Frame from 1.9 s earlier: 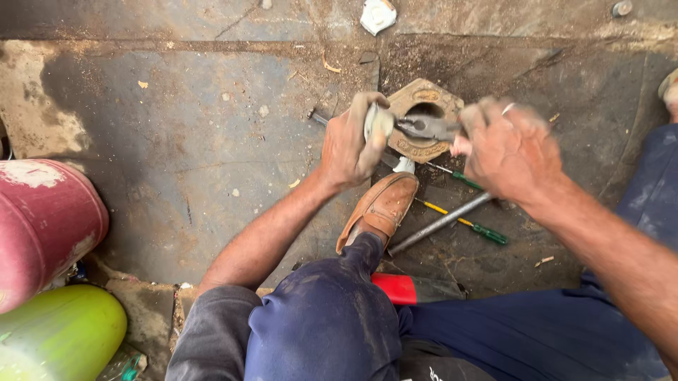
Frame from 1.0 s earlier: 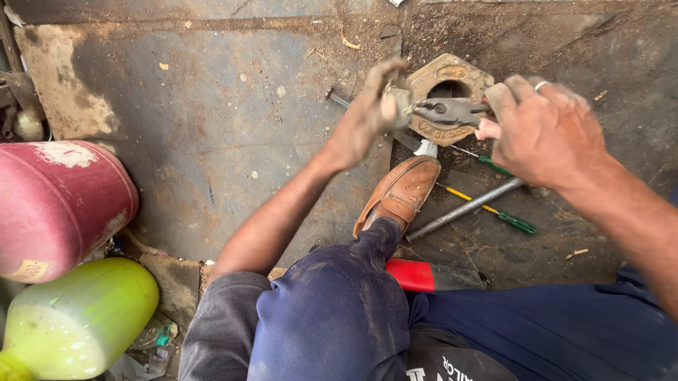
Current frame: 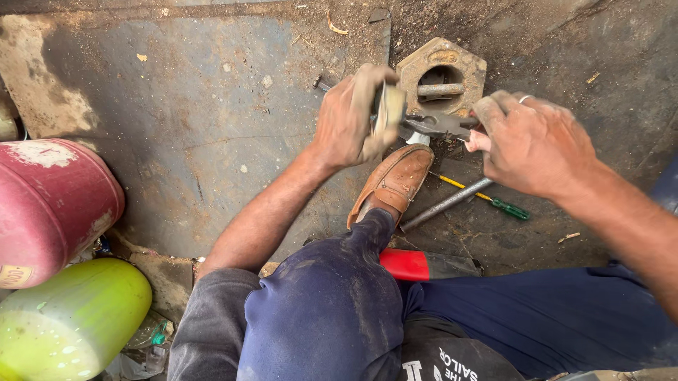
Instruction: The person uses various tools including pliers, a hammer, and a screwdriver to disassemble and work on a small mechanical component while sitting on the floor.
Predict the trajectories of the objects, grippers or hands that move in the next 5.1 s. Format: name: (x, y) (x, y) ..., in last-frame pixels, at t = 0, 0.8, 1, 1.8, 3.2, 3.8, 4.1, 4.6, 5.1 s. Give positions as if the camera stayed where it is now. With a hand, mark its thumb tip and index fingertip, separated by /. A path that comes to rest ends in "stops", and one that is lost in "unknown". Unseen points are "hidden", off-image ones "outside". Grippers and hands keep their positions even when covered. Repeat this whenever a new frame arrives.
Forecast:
round metal mechanical component: (391, 109) (391, 138) (389, 132) (397, 131) (398, 129) (401, 129) (406, 114) (407, 136) (395, 136)
pliers with pink and red handles: (466, 131) (485, 136) (462, 157) (445, 187) (462, 146) (463, 151) (465, 156) (477, 139) (470, 155)
left hand: (405, 142)/(399, 82) (395, 112)/(405, 132) (385, 103)/(409, 113) (410, 161)/(423, 100) (412, 149)/(412, 97) (405, 114)/(403, 103) (402, 148)/(406, 83) (409, 125)/(398, 139) (387, 102)/(410, 143)
right hand: (479, 145)/(482, 113) (493, 135)/(509, 128) (462, 170)/(471, 158) (442, 203)/(439, 200) (475, 161)/(473, 147) (485, 160)/(487, 137) (480, 170)/(483, 133) (481, 128)/(504, 116) (477, 168)/(485, 151)

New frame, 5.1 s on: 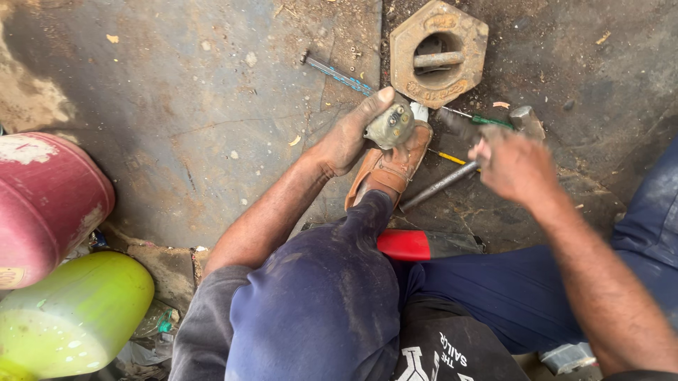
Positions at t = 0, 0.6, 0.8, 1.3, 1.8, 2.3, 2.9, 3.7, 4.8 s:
round metal mechanical component: (390, 125) (429, 156) (425, 160) (422, 153) (422, 153) (421, 146) (415, 135) (400, 111) (427, 65)
pliers with pink and red handles: (471, 138) (465, 188) (465, 193) (466, 188) (467, 190) (467, 191) (462, 196) (478, 192) (476, 198)
left hand: (379, 89)/(406, 131) (447, 176)/(446, 118) (436, 176)/(444, 124) (432, 169)/(433, 121) (433, 170)/(431, 122) (429, 164)/(427, 115) (423, 153)/(410, 108) (423, 125)/(396, 91) (426, 84)/(420, 44)
right hand: (479, 151)/(488, 132) (466, 200)/(480, 193) (464, 197)/(479, 192) (463, 199)/(480, 188) (465, 205)/(480, 191) (467, 212)/(479, 201) (457, 212)/(457, 205) (474, 209)/(486, 202) (475, 218)/(487, 209)

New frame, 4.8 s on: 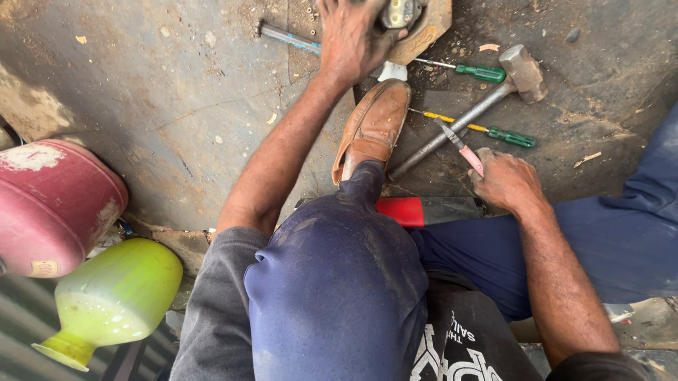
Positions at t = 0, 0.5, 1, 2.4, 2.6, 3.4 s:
pliers with pink and red handles: (467, 153) (484, 145) (568, 104) (460, 118) stops
metal-handled sledge hammer: (482, 107) (482, 107) (482, 107) (454, 93) (525, 119) (443, 61)
right hand: (471, 175)/(484, 164) (493, 164)/(493, 143) (535, 130)/(586, 114) (416, 155)/(439, 140) (448, 185)/(469, 149) (427, 134)/(435, 131)

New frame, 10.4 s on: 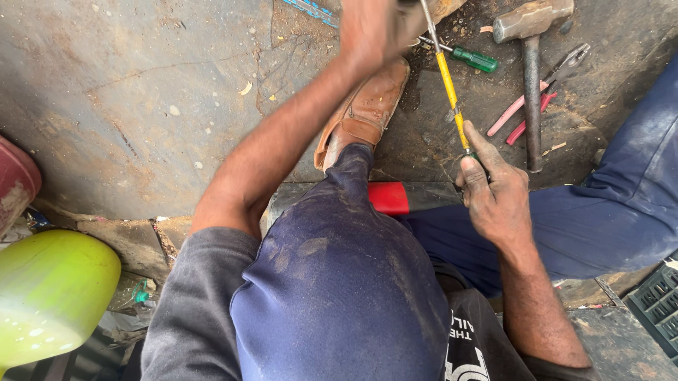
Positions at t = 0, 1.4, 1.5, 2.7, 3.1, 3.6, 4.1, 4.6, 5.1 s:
metal-handled sledge hammer: (531, 64) (531, 64) (531, 64) (531, 64) (516, 60) (658, 274) (540, 313) (551, 268) (555, 258)
long yellow-shaft screwdriver with green handle: (453, 104) (443, 110) (442, 110) (445, 102) (449, 106) (454, 101) (458, 105) (440, 97) (448, 100)
left hand: (425, 40)/outside (484, 215)/(466, 188) (484, 213)/(466, 187) (505, 201)/(482, 180) (512, 204)/(482, 183) (527, 207)/(498, 175) (532, 193)/(517, 173) (511, 164)/(493, 158) (514, 183)/(514, 172)
right hand: (462, 159)/(469, 125) (517, 139)/(542, 107) (510, 137)/(534, 107) (512, 97)/(544, 74) (500, 72)/(507, 72) (592, 243)/(640, 229) (580, 294)/(597, 287) (526, 254)/(522, 242) (533, 267)/(535, 230)

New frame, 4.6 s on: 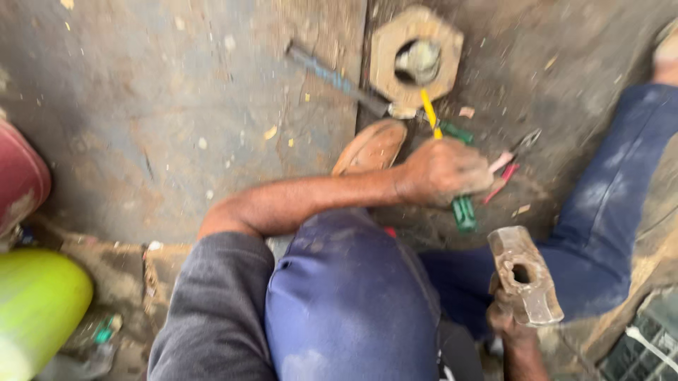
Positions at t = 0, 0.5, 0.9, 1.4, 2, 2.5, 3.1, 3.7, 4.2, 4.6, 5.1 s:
round metal mechanical component: (420, 60) (420, 60) (420, 60) (420, 60) (420, 60) (420, 60) (422, 46) (423, 48) (425, 48) (431, 49) (438, 42)
metal-handled sledge hammer: (523, 277) (529, 263) (531, 248) (499, 155) (460, 145) (461, 138) stops
long yellow-shaft screwdriver with green handle: (438, 133) (443, 136) (443, 144) (435, 143) (428, 144) (429, 146) (434, 144) (436, 143) (435, 137) (422, 111) (408, 104)
left hand: (491, 189)/(477, 182) (494, 204)/(494, 194) (473, 213)/(483, 202) (460, 213)/(468, 203) (452, 216)/(460, 206) (459, 219)/(461, 209) (460, 217)/(464, 209) (467, 216)/(469, 207) (479, 220)/(449, 200) (452, 166)/(416, 169) (439, 148)/(412, 151)
right hand: (498, 277)/(493, 268) (508, 281)/(505, 253) (511, 273)/(508, 231) (473, 161)/(474, 173) (431, 156)/(445, 171) (442, 77)/(452, 54) (429, 74)/(436, 38) (425, 77)/(434, 43) (427, 79)/(435, 46) (435, 75)/(440, 44) (457, 117)/(483, 90)

